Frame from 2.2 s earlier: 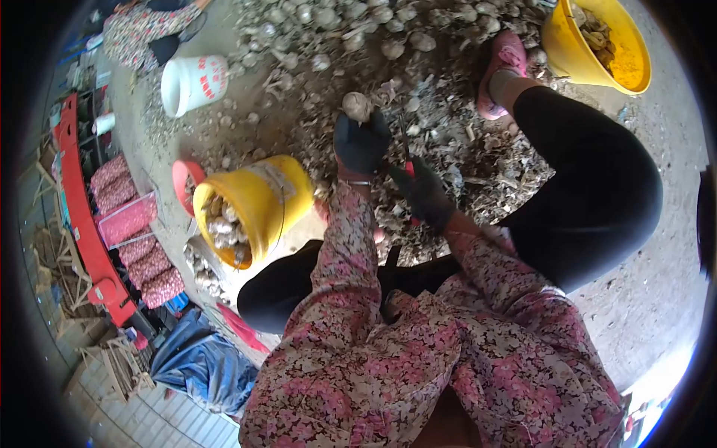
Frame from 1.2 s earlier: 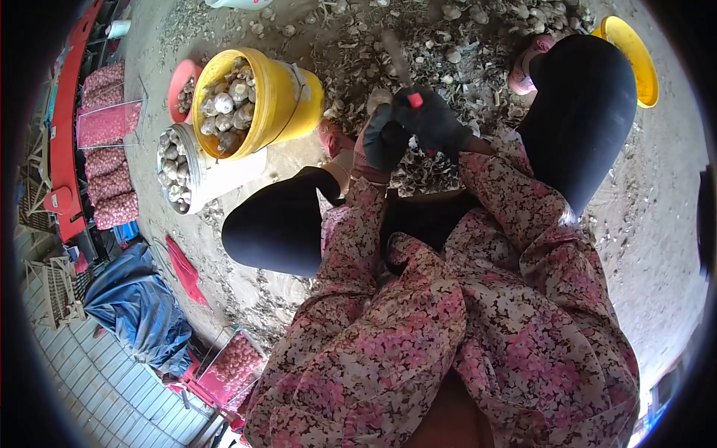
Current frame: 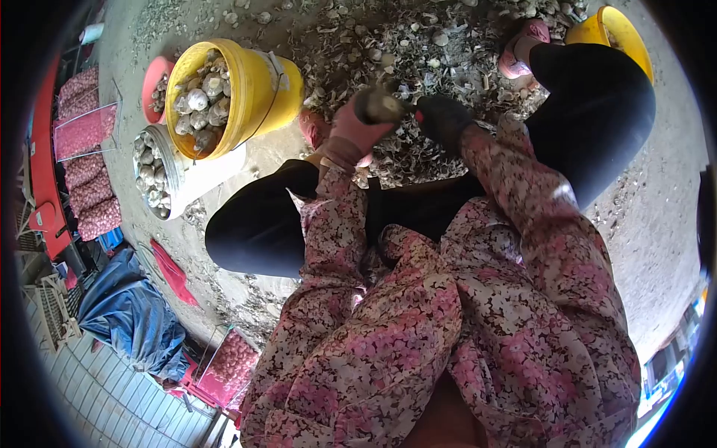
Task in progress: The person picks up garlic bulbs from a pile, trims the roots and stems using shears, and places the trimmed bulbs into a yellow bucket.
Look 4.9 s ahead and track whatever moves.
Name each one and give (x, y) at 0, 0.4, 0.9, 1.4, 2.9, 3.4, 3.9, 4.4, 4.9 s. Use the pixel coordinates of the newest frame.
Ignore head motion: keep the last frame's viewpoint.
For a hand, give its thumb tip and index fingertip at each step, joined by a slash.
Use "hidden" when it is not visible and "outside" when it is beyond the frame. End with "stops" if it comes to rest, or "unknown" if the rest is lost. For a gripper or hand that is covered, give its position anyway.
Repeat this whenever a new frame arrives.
red-handled shears: (416, 113) (433, 104) (444, 102) (448, 79) (411, 96) (436, 94) (427, 103) (433, 67) (415, 100)
garlic bulb: (383, 108) (219, 97) hidden hidden hidden hidden hidden hidden hidden
garlic bulb: hidden hidden hidden (413, 21) (371, 75) hidden hidden hidden hidden
garlic bulb: hidden hidden hidden hidden hidden hidden hidden (384, 6) (373, 75)
left hand: (389, 121)/(370, 90) (218, 112)/(226, 82) outside (419, 30)/(406, 14) (378, 92)/(366, 63) (271, 51)/(278, 40) outside (394, 14)/(384, 2) (399, 95)/(368, 60)
right hand: (423, 120)/(425, 114) (411, 116)/(409, 127) (422, 92)/(416, 105) (433, 83)/(453, 81) (406, 103)/(414, 99) (416, 89)/(410, 103) (405, 100)/(403, 112) (417, 74)/(443, 55) (421, 111)/(425, 77)

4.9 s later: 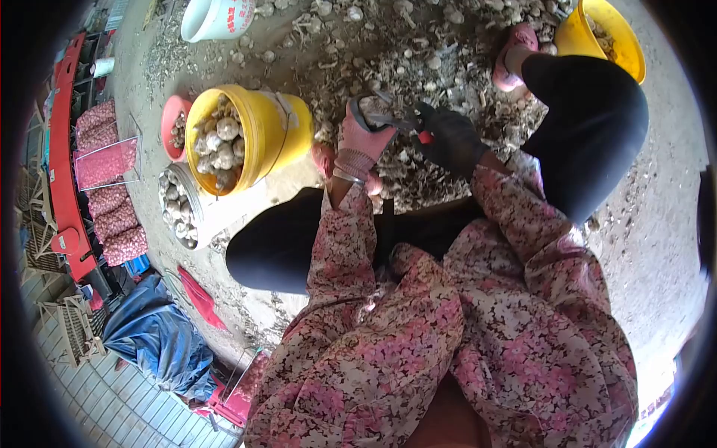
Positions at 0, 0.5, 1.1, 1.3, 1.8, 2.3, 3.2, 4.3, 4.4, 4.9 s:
red-handled shears: (414, 129) (427, 117) (409, 124) (430, 110) (424, 112) (435, 113) (421, 98) (424, 130) (411, 129) (424, 97)
garlic bulb: (374, 110) (375, 117) (363, 111) (353, 116) (275, 139) hidden hidden hidden hidden hidden
garlic bulb: (403, 8) (403, 8) (403, 8) (403, 8) (403, 8) (403, 8) (371, 52) (338, 102) (351, 96) (386, 110)
left hand: (399, 126)/(369, 96) (386, 126)/(377, 109) (379, 116)/(375, 114) (371, 120)/(364, 115) (276, 132)/(263, 120) (280, 81)/(275, 75) (383, 72)/(374, 60) (353, 112)/(351, 105) (364, 114)/(362, 103) (391, 131)/(386, 102)
right hand: (421, 138)/(421, 106) (429, 125)/(432, 120) (397, 139)/(401, 125) (404, 119)/(404, 130) (400, 123)/(403, 131) (412, 115)/(409, 124) (413, 109)/(428, 93) (412, 136)/(421, 133) (403, 144)/(414, 138) (404, 98)/(402, 115)

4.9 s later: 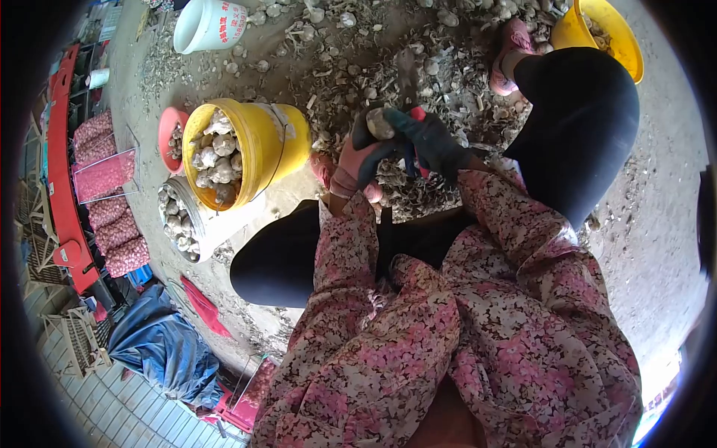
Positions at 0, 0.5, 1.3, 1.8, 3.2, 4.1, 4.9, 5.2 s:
red-handled shears: (417, 109) (417, 112) (406, 119) (403, 124) (417, 129) (400, 131) (397, 151) (403, 153)
garlic bulb: (380, 123) (239, 148) hidden hidden hidden hidden hidden hidden
garlic bulb: (347, 19) (347, 19) (358, 36) (368, 111) hidden hidden hidden hidden
garlic bulb: hidden hidden hidden hidden hidden (353, 109) (353, 135) (364, 141)
left hand: (386, 142)/(380, 113) (245, 165)/(245, 157) (369, 37)/(354, 28) (379, 118)/(360, 98) (342, 105)/(342, 105) (362, 116)/(344, 98) (365, 147)/(350, 129) (380, 145)/(365, 129)
right hand: (396, 111)/(396, 127) (393, 119)/(395, 128) (390, 129)/(396, 131) (409, 136)/(415, 106) (399, 135)/(399, 149) (401, 144)/(407, 124) (405, 167)/(407, 129) (408, 168)/(412, 133)

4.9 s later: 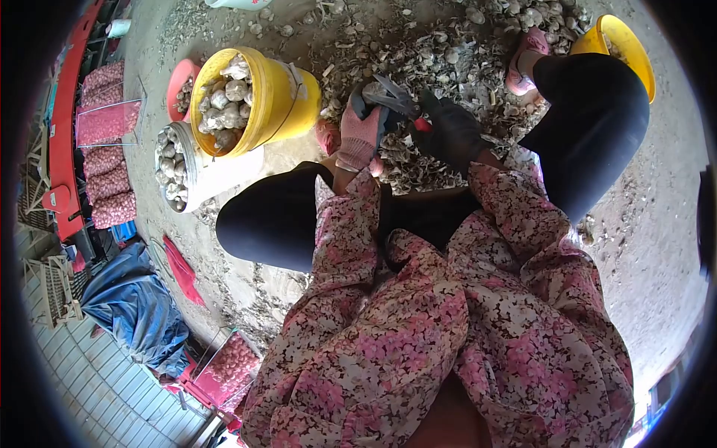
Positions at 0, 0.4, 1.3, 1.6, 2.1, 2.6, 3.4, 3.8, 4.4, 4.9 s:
red-handled shears: (413, 114) (418, 119) (431, 109) (432, 102) (417, 90) (420, 111) (429, 98) (430, 107) (475, 86) (462, 98)
garlic bulb: hidden hidden hidden (376, 56) (382, 78) (393, 112) (252, 94) hidden hidden hidden
garlic bulb: hidden hidden hidden hidden hidden hidden hidden hidden (444, 54) (433, 67)
left hand: (382, 106)/(370, 87) (396, 108)/(384, 92) (348, 55)/(352, 57) (380, 58)/(371, 52) (367, 60)/(380, 63) (381, 92)/(400, 91) (266, 91)/(261, 82) (314, 63)/(304, 55) (454, 64)/(445, 51) (447, 82)/(438, 61)
right hand: (419, 130)/(426, 96) (421, 133)/(429, 103) (414, 112)/(416, 124) (414, 104)/(417, 113) (410, 101)/(422, 87) (417, 125)/(424, 107) (411, 104)/(412, 118) (413, 109)/(411, 119) (460, 84)/(465, 89) (461, 110)/(473, 87)

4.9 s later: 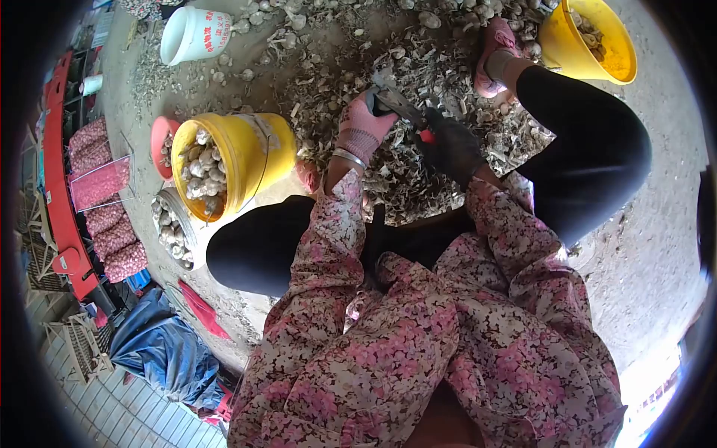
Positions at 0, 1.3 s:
red-handled shears: (419, 125) (443, 123)
garlic bulb: (383, 101) (370, 115)
left hand: (400, 114)/(387, 92) (373, 115)/(375, 110)
right hand: (420, 139)/(429, 111) (427, 119)/(418, 132)

